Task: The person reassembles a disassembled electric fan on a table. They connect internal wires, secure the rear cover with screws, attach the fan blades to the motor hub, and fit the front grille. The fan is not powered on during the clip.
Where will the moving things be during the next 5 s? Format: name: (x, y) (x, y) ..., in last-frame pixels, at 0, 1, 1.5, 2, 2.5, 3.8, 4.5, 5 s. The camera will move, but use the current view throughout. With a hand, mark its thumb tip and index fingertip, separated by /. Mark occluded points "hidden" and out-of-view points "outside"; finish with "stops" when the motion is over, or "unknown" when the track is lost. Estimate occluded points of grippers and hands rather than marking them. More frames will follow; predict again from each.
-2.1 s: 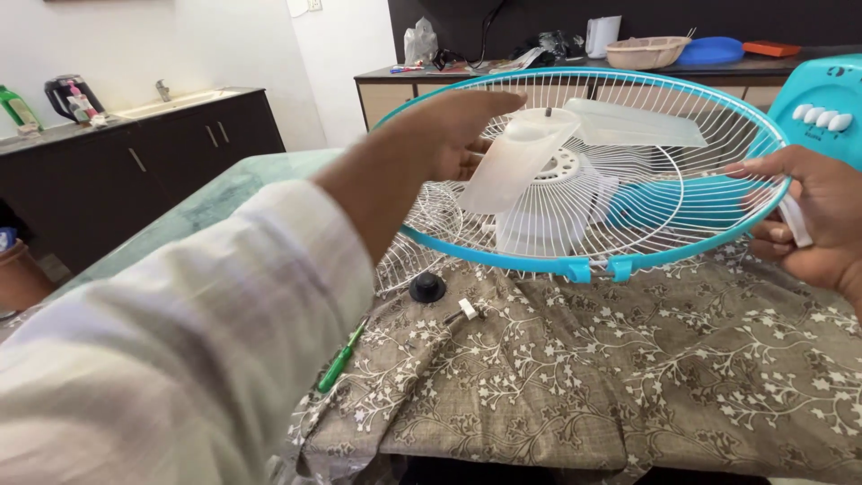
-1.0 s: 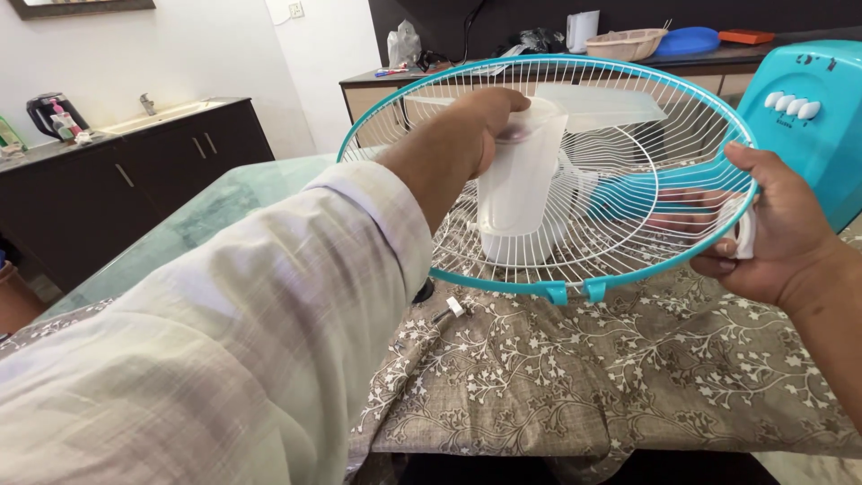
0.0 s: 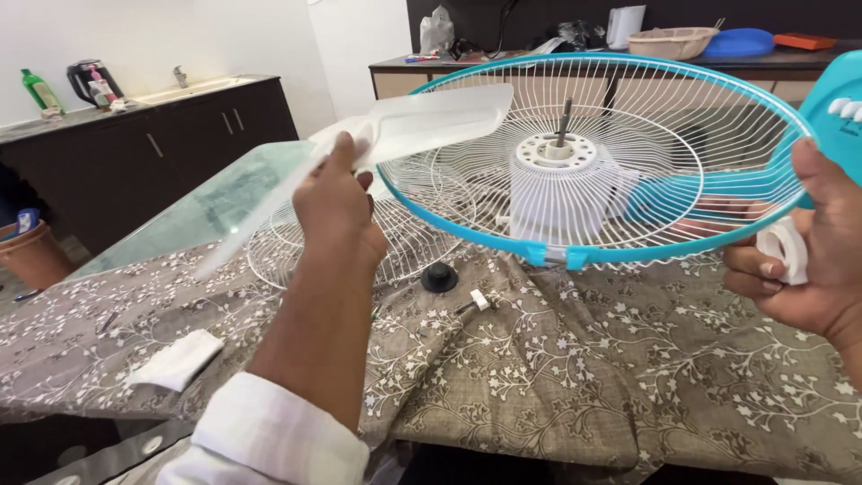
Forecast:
translucent three-blade fan propeller: (353, 139) (358, 129) (356, 122) (358, 120) (354, 151) (347, 163) (357, 133) (403, 152)
white plastic ring nut: (784, 251) (825, 233) (822, 235) (797, 233) (814, 193) (796, 205) (755, 240) (740, 242)
left hand: (342, 136)/(347, 145) (368, 124)/(349, 125) (368, 115)/(351, 120) (370, 115)/(350, 122) (379, 151)/(341, 148) (371, 152)/(318, 172) (332, 131)/(346, 143) (411, 142)/(387, 144)
right hand: (800, 143)/(711, 195) outside/(742, 177) (816, 154)/(756, 182) (821, 142)/(745, 177) (827, 104)/(734, 135) (814, 105)/(749, 144) (764, 163)/(733, 186) (766, 156)/(727, 185)

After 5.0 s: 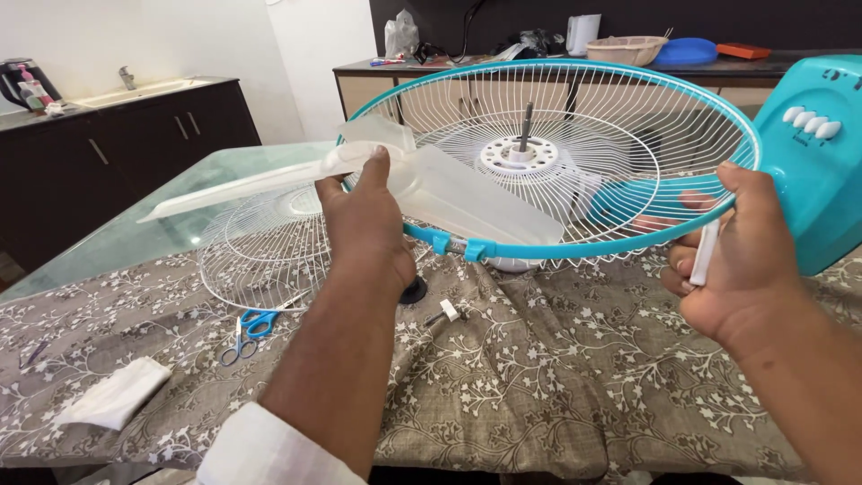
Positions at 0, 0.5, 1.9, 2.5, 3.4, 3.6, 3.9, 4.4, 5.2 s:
translucent three-blade fan propeller: (370, 162) (376, 165) (373, 162) (370, 164) (212, 193) (152, 241) (102, 308) (166, 275) (145, 281)
white wire fan grille with teal rim: (532, 159) (537, 160) (537, 165) (540, 171) (402, 134) (347, 170) (307, 250) (330, 252) (326, 264)
white plastic ring nut: (704, 252) (721, 258) (745, 226) (753, 225) (624, 200) (551, 237) (502, 307) (513, 336) (518, 343)
left hand: (378, 152)/(353, 153) (391, 152)/(369, 160) (382, 160)/(367, 162) (390, 162)/(363, 152) (207, 201)/(223, 193) (151, 253)/(156, 238) (108, 329)/(119, 314) (165, 284)/(175, 282) (150, 284)/(145, 281)
right hand: (726, 168)/(691, 196) (780, 168)/(696, 205) (782, 172)/(722, 176) (754, 160)/(716, 183) (629, 112)/(625, 58) (541, 164)/(544, 118) (473, 252)/(485, 213) (464, 297)/(488, 256) (478, 308)/(477, 310)

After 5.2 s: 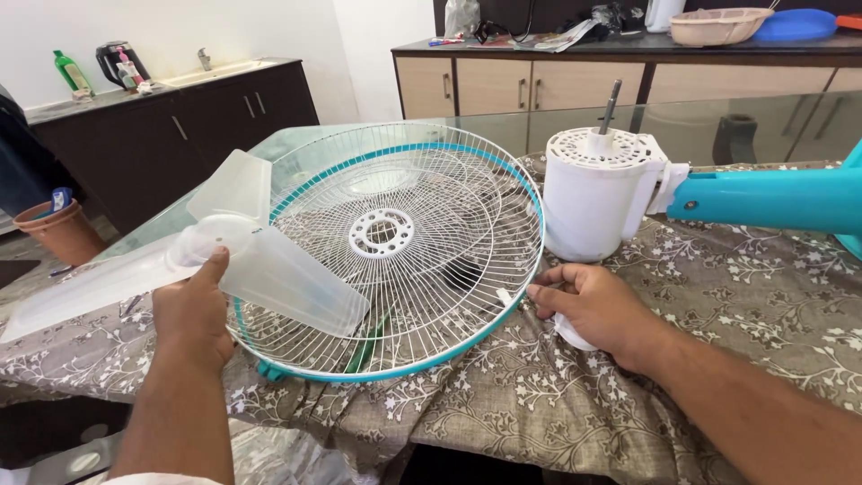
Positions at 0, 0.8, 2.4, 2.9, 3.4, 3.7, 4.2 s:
translucent three-blade fan propeller: (220, 247) (380, 214) (381, 238) stops
white wire fan grille with teal rim: (382, 238) (364, 260) stops
white plastic ring nut: (574, 331) (581, 322) (447, 325) stops
teal fan stand with white motor: (748, 195) (748, 195) (803, 193) (815, 186) outside outside outside
left hand: (224, 249)/(220, 246) (346, 211)/(353, 207) (576, 152)/(595, 190) (596, 165)/(599, 181) (646, 218)/(571, 197) (653, 232)/(599, 192) (727, 218)/(621, 191)
right hand: (532, 292)/(531, 294) (546, 278)/(542, 284) outside outside outside outside outside

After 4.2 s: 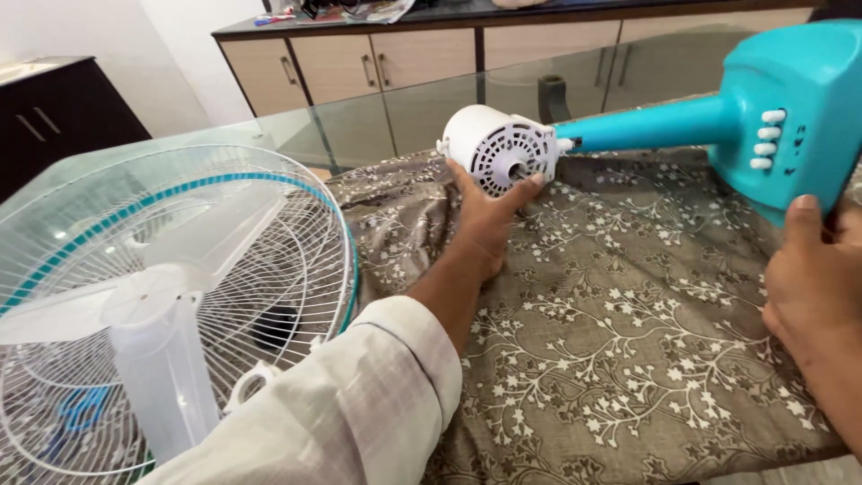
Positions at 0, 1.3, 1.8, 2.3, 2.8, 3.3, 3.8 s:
translucent three-blade fan propeller: (152, 303) (152, 303) (152, 303) (152, 303) (139, 310) (168, 281) (419, 199)
white wire fan grille with teal rim: (155, 321) (155, 321) (155, 321) (155, 321) (140, 338) (174, 312) (434, 224)
white plastic ring nut: (253, 387) (253, 387) (253, 387) (253, 387) (257, 387) (294, 360) (532, 306)
teal fan stand with white motor: (657, 125) (499, 202) stops
left hand: (534, 186)/(448, 170) (543, 251)/(477, 205) (105, 283)/(65, 267) outside outside outside (254, 318)/(225, 291)
right hand: (803, 198)/(809, 190) (715, 225)/(727, 232) (577, 241)/(595, 225) (345, 250)/(365, 270) (326, 290)/(331, 303) (370, 257)/(374, 264) (623, 216)/(615, 224)

